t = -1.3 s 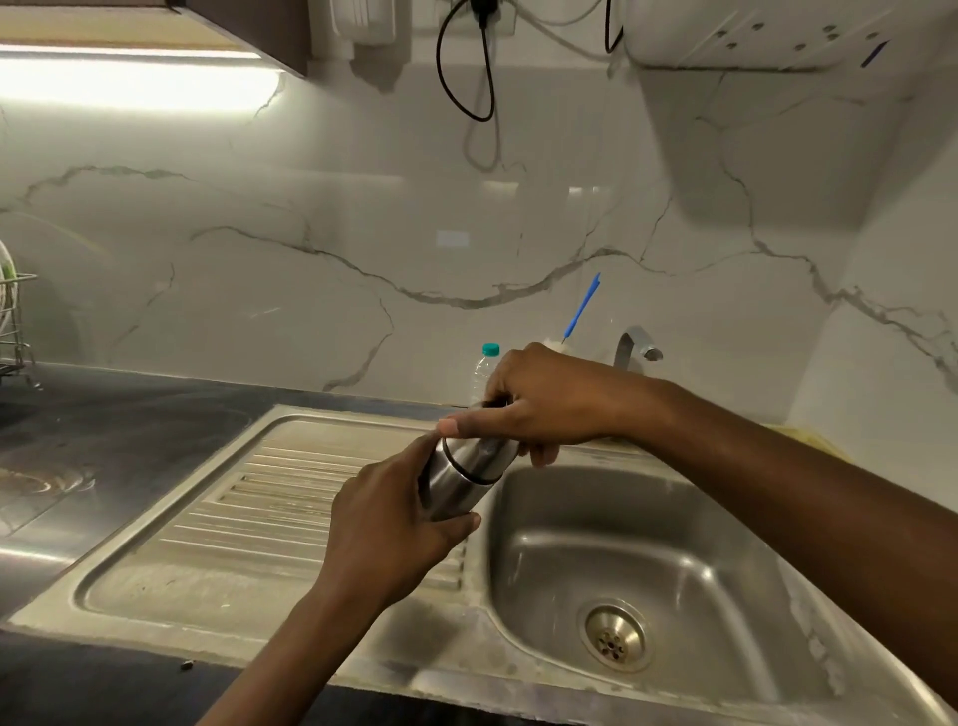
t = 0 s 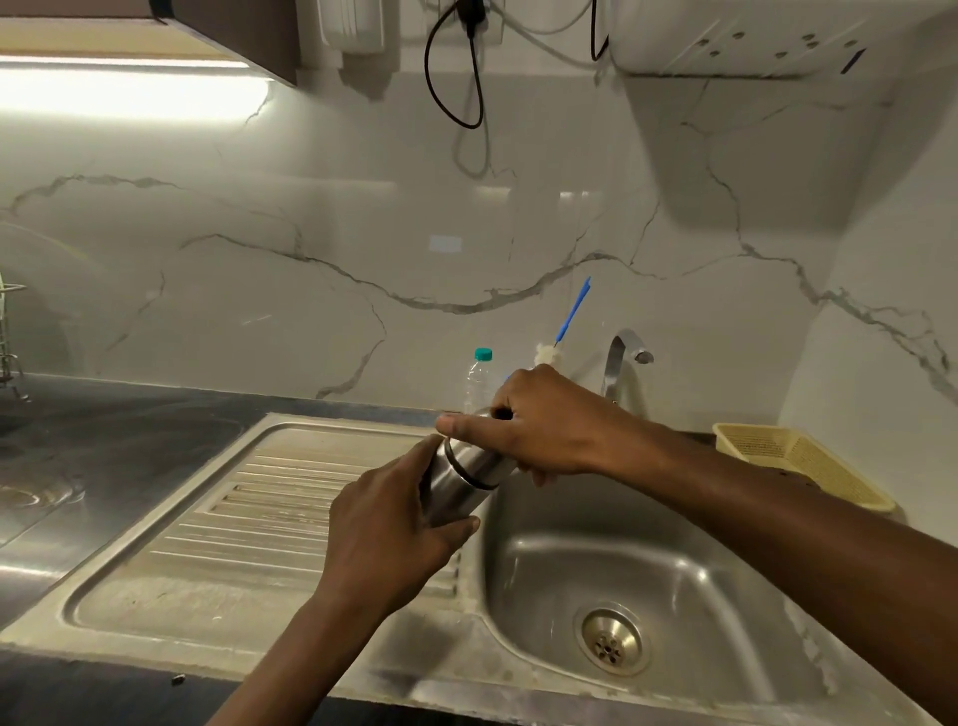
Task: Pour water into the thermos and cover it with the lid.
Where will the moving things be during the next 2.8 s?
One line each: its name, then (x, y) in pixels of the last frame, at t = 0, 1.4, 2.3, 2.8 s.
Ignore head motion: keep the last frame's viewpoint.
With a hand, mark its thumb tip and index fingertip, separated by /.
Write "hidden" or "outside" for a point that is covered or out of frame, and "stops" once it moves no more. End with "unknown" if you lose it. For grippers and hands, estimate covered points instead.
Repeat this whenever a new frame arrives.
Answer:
stainless steel thermos: (446, 498) (449, 497) (419, 466) (420, 413)
steel thermos lid: (482, 457) (483, 446) (444, 378) (415, 338)
left hand: (484, 515)/(452, 431) (485, 516)/(454, 436) (467, 453)/(430, 391) (445, 390)/(410, 357)
right hand: (439, 421)/(504, 446) (479, 453)/(477, 422) (477, 396)/(489, 362) (512, 421)/(519, 422)

